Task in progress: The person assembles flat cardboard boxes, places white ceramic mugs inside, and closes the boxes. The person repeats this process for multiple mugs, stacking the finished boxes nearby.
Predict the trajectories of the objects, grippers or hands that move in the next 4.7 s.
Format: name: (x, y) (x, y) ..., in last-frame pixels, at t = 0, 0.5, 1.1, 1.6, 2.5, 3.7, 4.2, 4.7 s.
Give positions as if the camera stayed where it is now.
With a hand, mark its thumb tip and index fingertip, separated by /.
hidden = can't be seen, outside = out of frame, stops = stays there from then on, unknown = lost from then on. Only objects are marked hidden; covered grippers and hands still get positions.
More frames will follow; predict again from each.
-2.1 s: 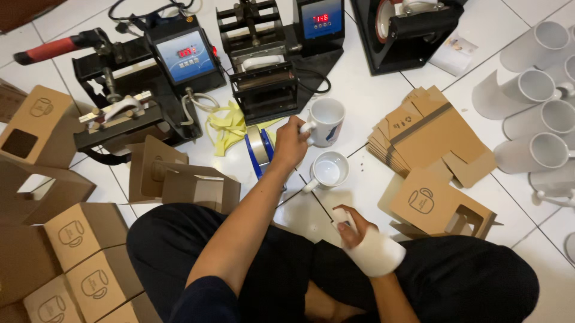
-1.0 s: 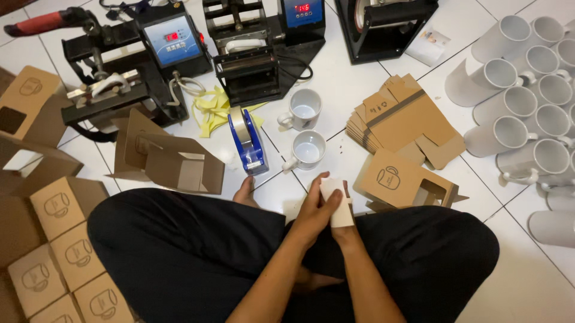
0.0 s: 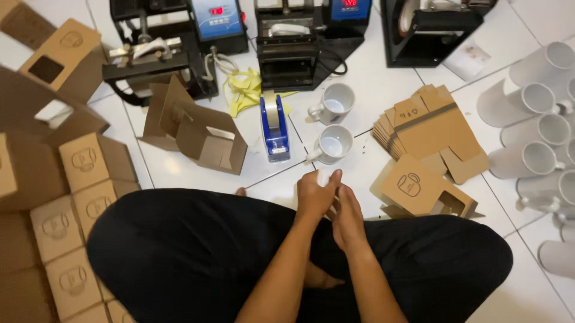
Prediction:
brown cardboard mug box: (426, 192) (426, 192) (426, 192) (426, 192) (429, 181) (377, 184) (373, 198) (365, 183)
white transfer paper sheet: (325, 179) (311, 179) (304, 162) (327, 162) stops
left hand: (340, 178)/(334, 192) (344, 207)/(327, 199) (336, 229)/(330, 199) (324, 186)/(309, 182) (316, 163)/(313, 163) (306, 168)/(299, 157) (361, 182)/(343, 167) (329, 192)/(355, 155)
right hand: (344, 190)/(334, 184) (361, 206)/(355, 202) (354, 201)/(349, 200) (350, 182)/(351, 181) (410, 220)/(434, 160) (363, 215)/(398, 176) (341, 241)/(391, 183) (404, 216)/(416, 178)

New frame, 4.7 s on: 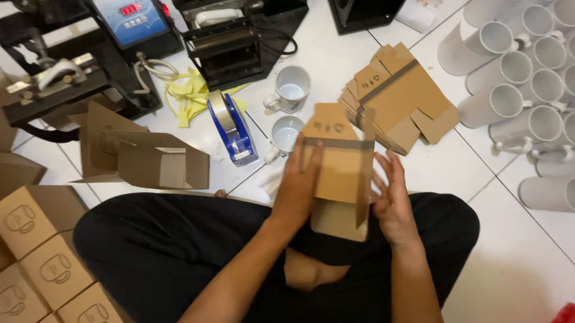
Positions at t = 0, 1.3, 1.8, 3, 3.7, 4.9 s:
brown cardboard mug box: (340, 175) (328, 204) (331, 200) (335, 201) (339, 197) (341, 189)
left hand: (305, 191)/(323, 149) (311, 241)/(312, 178) (316, 232)/(309, 174) (321, 208)/(310, 212) (324, 210)/(319, 202) (324, 221)/(321, 183)
right hand: (385, 208)/(392, 157) (337, 220)/(359, 170) (337, 223)/(384, 156) (334, 220)/(358, 167) (339, 210)/(361, 166) (345, 202)/(374, 164)

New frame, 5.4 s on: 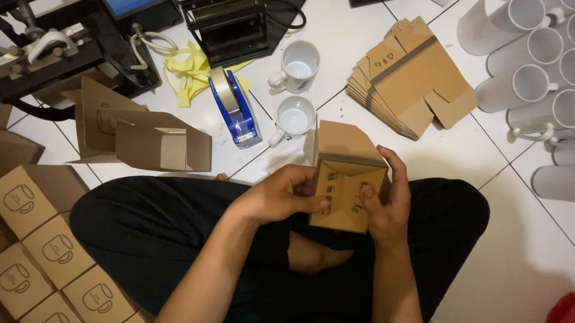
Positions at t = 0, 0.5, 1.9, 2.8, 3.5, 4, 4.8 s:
brown cardboard mug box: (347, 181) (336, 188) (196, 101) (198, 102) (195, 106) (210, 112) (240, 132)
left hand: (337, 208)/(337, 195) (329, 225)/(333, 214) (156, 119)/(176, 110) (161, 117)/(182, 110) (158, 119)/(177, 111) (179, 126)/(203, 120) (250, 166)/(254, 146)
right hand: (362, 192)/(380, 154) (347, 204)/(362, 158) (232, 139)/(236, 135) (238, 152)/(240, 150) (250, 152)/(251, 152) (263, 185)/(262, 174) (267, 171)/(295, 115)

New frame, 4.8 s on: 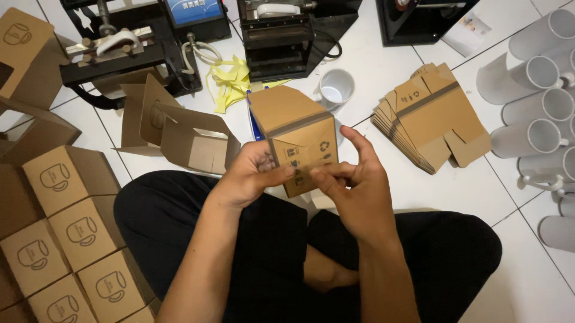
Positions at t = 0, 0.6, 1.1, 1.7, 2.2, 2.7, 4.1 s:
white printed ceramic mug: (338, 133) (338, 133) (338, 133) (338, 133) (338, 133) (338, 133) (404, 154)
brown cardboard mug box: (295, 142) (291, 136) (288, 137) (283, 142) (274, 127) (269, 113) (341, 178)
left hand: (300, 174)/(305, 156) (316, 172)/(313, 159) (311, 163)/(306, 159) (297, 154)/(291, 147) (281, 159)/(278, 127) (271, 195)/(270, 171) (300, 167)/(285, 188)
right hand: (315, 180)/(345, 134) (311, 173)/(336, 141) (301, 166)/(326, 146) (300, 170)/(323, 130) (326, 180)/(343, 148) (302, 172)/(307, 160) (406, 188)/(402, 187)

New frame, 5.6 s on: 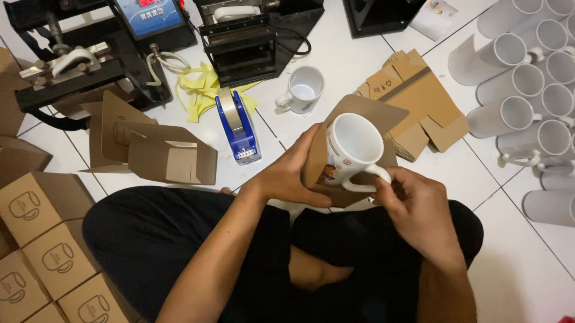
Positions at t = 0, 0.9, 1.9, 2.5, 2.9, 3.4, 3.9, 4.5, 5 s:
white printed ceramic mug: (352, 148) (310, 135) (307, 152) (307, 152) (307, 152) hidden hidden hidden hidden
brown cardboard mug box: (349, 160) (319, 138) (319, 145) (315, 148) (319, 154) (317, 161) stops
left hand: (327, 210)/(323, 127) (305, 177)/(296, 121) (304, 176)/(295, 126) (281, 129)/(297, 124) (304, 156)/(310, 134) (311, 203)/(301, 165) (316, 183)/(320, 153) (318, 181)/(324, 157) (321, 183)/(325, 157)
right hand: (379, 185)/(376, 188) (338, 160)/(339, 151) (320, 184)/(331, 165) (325, 158)/(346, 147) (325, 157)/(343, 137) (334, 176)/(344, 142) (327, 181)/(327, 161) (328, 183)/(329, 165) (333, 179)/(330, 165)

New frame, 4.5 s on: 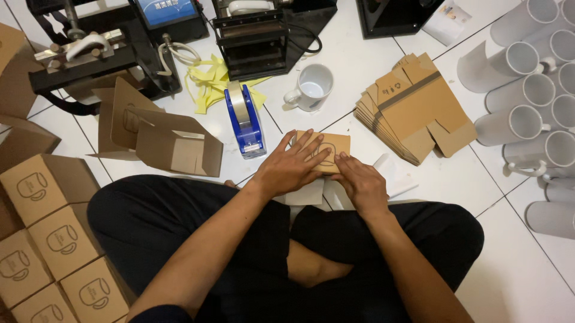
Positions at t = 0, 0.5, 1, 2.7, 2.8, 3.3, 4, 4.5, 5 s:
brown cardboard mug box: (323, 153) (323, 154) (323, 154) (162, 179) outside outside outside outside hidden
left hand: (323, 178)/(331, 154) (326, 180)/(332, 154) (324, 180)/(330, 152) (128, 269)/(48, 215) (29, 293)/outside (4, 312)/outside (27, 292)/outside (31, 288)/outside (287, 166)/(285, 162)
right hand: (333, 181)/(335, 162) (338, 177)/(336, 163) (342, 179)/(335, 164) (274, 153)/(271, 112) (159, 188)/(140, 135) outside (1, 270)/(9, 254) (172, 267)/(168, 249) (425, 204)/(421, 207)

